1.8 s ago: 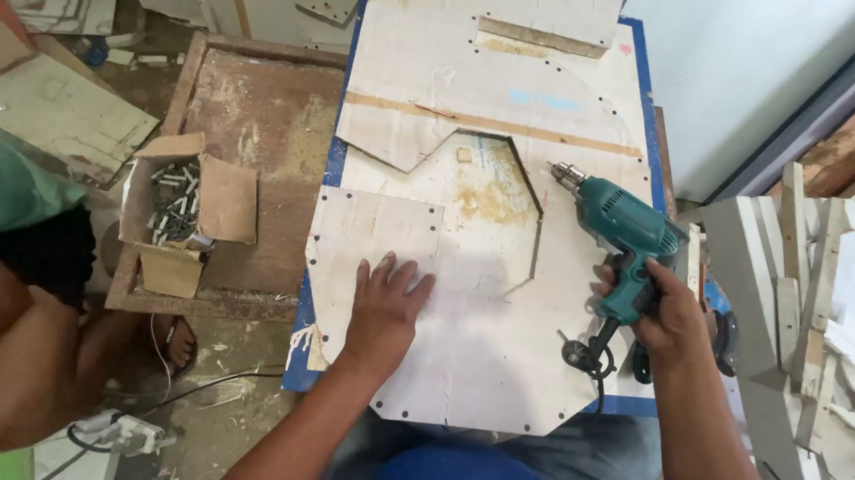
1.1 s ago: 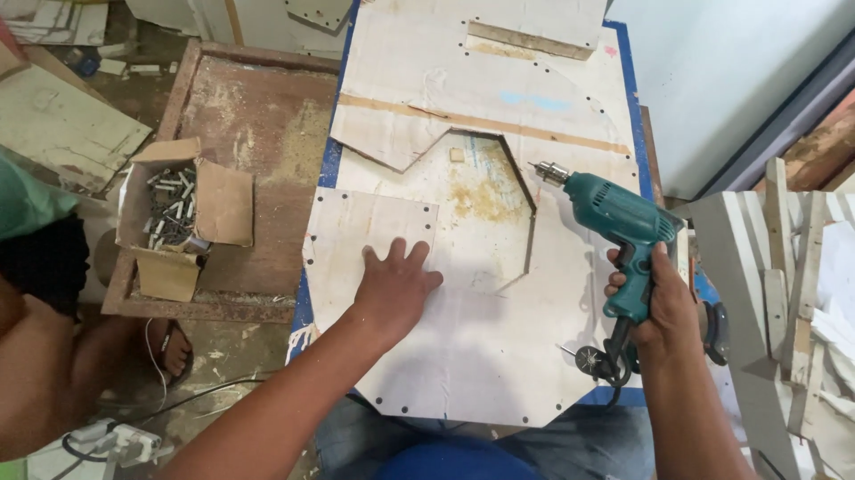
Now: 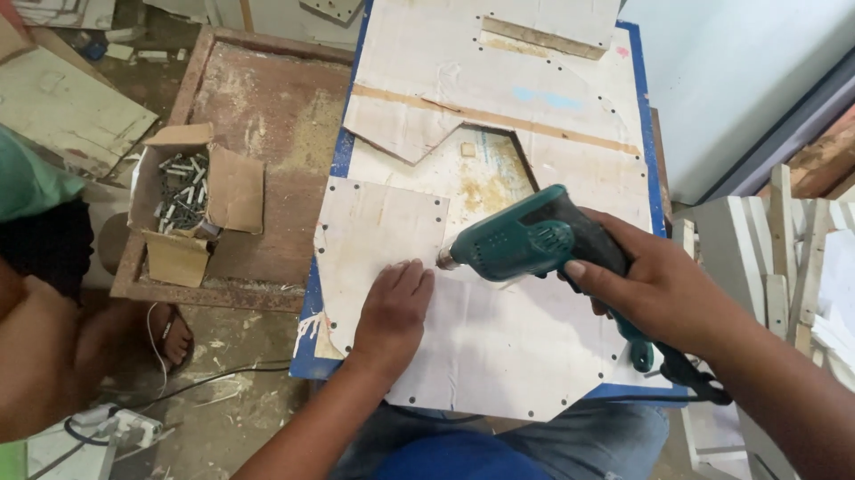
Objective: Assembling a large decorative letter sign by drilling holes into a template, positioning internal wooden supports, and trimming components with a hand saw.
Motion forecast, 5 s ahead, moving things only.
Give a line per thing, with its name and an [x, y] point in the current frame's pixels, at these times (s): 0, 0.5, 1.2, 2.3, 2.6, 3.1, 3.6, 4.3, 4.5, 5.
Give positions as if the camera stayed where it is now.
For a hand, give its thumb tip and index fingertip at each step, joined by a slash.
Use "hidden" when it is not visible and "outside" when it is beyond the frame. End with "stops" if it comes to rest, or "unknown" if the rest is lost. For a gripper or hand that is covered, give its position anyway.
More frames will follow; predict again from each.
teal corded electric drill: [528, 244] [510, 235] [485, 217] [486, 224] [483, 225] [475, 226] stops
left hand: [408, 299]/[429, 272] [410, 303]/[431, 272] [421, 295]/[433, 275] [418, 296]/[431, 269] [419, 295]/[432, 267] [419, 298]/[436, 272] [424, 301]/[438, 276] stops
right hand: [572, 269]/[557, 221] [553, 264]/[537, 203] [528, 239]/[487, 186] [528, 250]/[487, 195] [525, 250]/[483, 194] [520, 246]/[465, 193] [507, 241]/[470, 193] [511, 242]/[469, 194] [513, 247]/[473, 190] [513, 249]/[469, 193]

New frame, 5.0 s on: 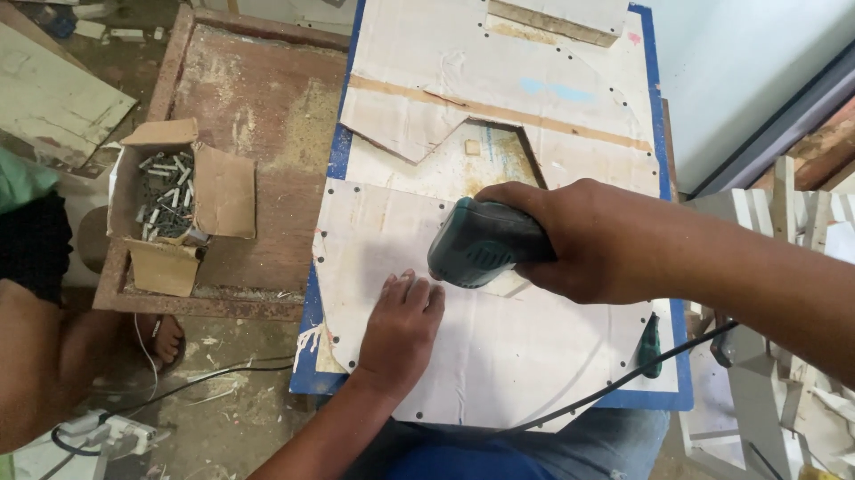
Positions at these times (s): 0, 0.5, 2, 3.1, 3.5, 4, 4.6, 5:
teal corded electric drill: [485, 244] [483, 248] [483, 250] [669, 169] [626, 232] [638, 241] [632, 236] [632, 236]
left hand: [432, 310]/[440, 286] [432, 308]/[438, 287] [430, 308]/[439, 285] [415, 308]/[436, 286] [422, 304]/[437, 291] [416, 306]/[434, 291] [295, 216]/[305, 188] [164, 196]/[171, 171]
right hand: [530, 271]/[481, 206] [524, 271]/[476, 216] [535, 269]/[473, 208] [700, 204]/[702, 173] [640, 254]/[622, 248] [627, 291]/[630, 282] [596, 330]/[604, 310] [561, 359]/[560, 340]

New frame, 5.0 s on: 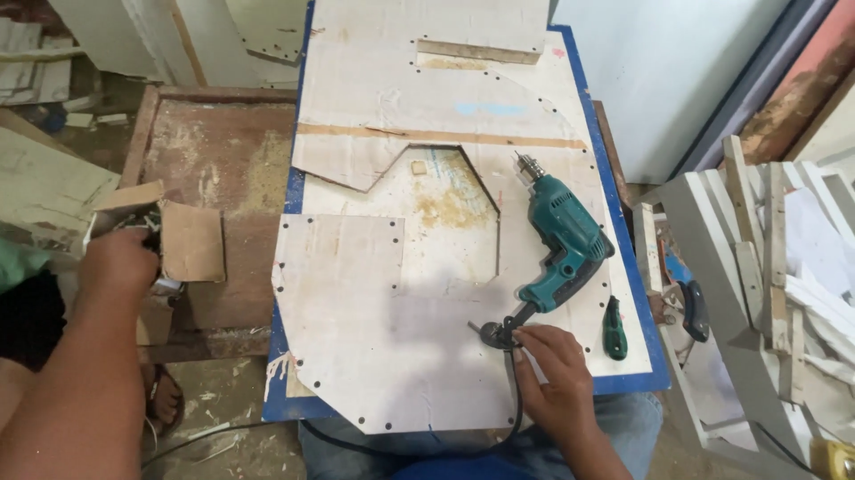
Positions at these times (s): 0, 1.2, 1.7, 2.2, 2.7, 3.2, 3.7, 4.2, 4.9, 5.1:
green-handled screwdriver: [613, 324] [613, 324] [613, 324] [613, 324] [613, 324] [613, 324] [658, 321] [537, 260] [439, 258] [437, 252]
left hand: [142, 256]/[148, 233] [142, 265]/[156, 262] [142, 264]/[154, 252] [266, 233]/[271, 229] [381, 278]/[393, 271] [386, 289]/[400, 265] [398, 290]/[396, 287] [397, 291]/[391, 295] [390, 288]/[392, 283] [389, 287]/[391, 284]
right hand: [519, 353]/[515, 334] [530, 352]/[528, 331] [533, 346]/[531, 327] [538, 343]/[536, 323] [552, 350]/[549, 331] [582, 343]/[585, 324] [664, 337]/[670, 322] [560, 277]/[584, 242] [451, 263]/[453, 216] [449, 258]/[449, 212]

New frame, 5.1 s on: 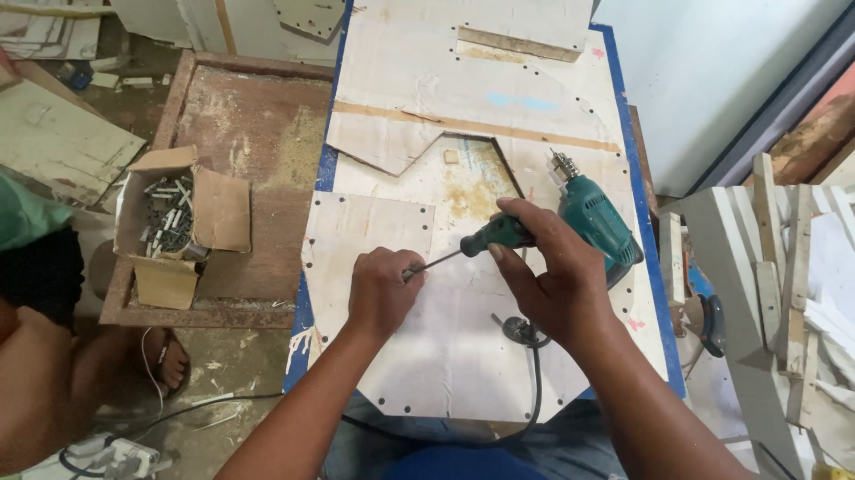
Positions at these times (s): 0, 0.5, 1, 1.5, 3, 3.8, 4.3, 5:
green-handled screwdriver: [489, 239] [458, 243] [451, 237] [421, 258] hidden hidden [435, 244] [442, 235]
left hand: [417, 272]/[420, 269] [417, 271]/[421, 268] [425, 271]/[427, 266] [428, 268]/[428, 272] [486, 252]/[470, 232] [479, 255]/[453, 256] [487, 248]/[463, 255] [478, 249]/[455, 262]
right hand: [498, 246]/[507, 199] [474, 253]/[457, 211] [438, 250]/[458, 220] [449, 265]/[377, 233] [377, 157]/[345, 155] [383, 210]/[343, 212] [389, 218]/[343, 203] [396, 217]/[351, 206]

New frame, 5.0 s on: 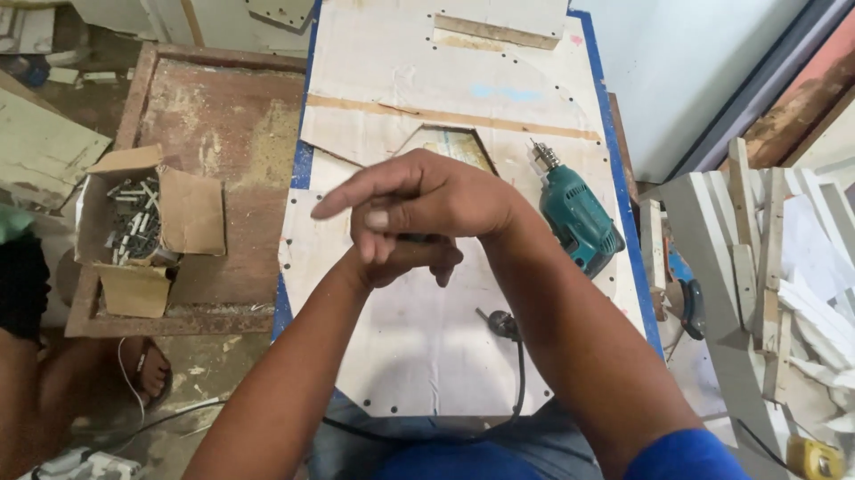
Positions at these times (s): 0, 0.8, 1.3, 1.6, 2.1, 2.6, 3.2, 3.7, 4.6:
left hand: [458, 247]/[436, 261] [464, 263]/[444, 277] [448, 260]/[430, 274] [477, 267]/[457, 280] [474, 265]/[456, 280] [455, 261]/[440, 276] [467, 261]/[442, 269] [460, 263]/[440, 255] [465, 270]/[446, 277]
right hand: [369, 220]/[320, 210] [369, 207]/[333, 205] [383, 214]/[338, 213] [399, 162]/[365, 148] [410, 179]/[366, 151] [386, 192]/[343, 181] [343, 200]/[310, 195] [369, 233]/[318, 221] [388, 171]/[348, 144]

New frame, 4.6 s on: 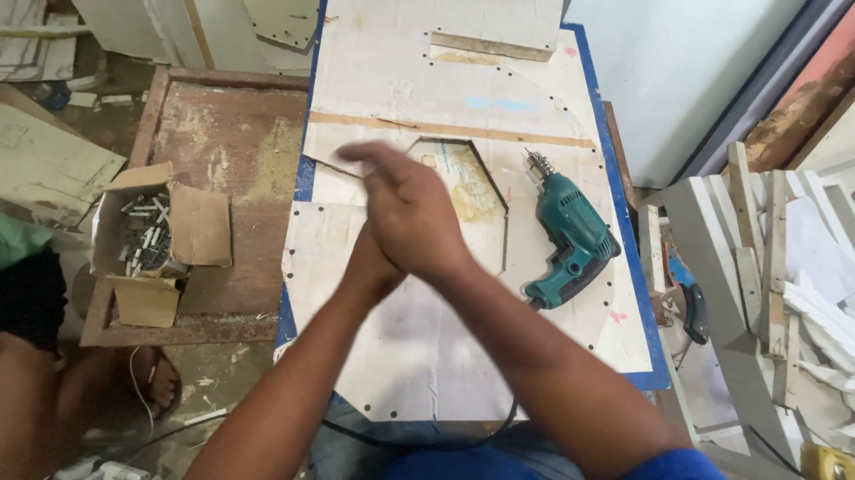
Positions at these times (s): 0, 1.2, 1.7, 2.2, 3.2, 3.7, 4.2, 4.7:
left hand: [456, 267]/[437, 274] [446, 248]/[423, 250] [470, 263]/[445, 263] [459, 271]/[434, 275] [427, 248]/[414, 254] [431, 241]/[421, 248] [437, 221]/[429, 243] [450, 254]/[432, 262]
right hand: [374, 171]/[336, 146] [361, 224]/[320, 224] [377, 249]/[322, 238] [370, 181]/[326, 165] [367, 236]/[319, 219] [383, 184]/[348, 163] [418, 171]/[387, 143] [418, 147]/[395, 111]

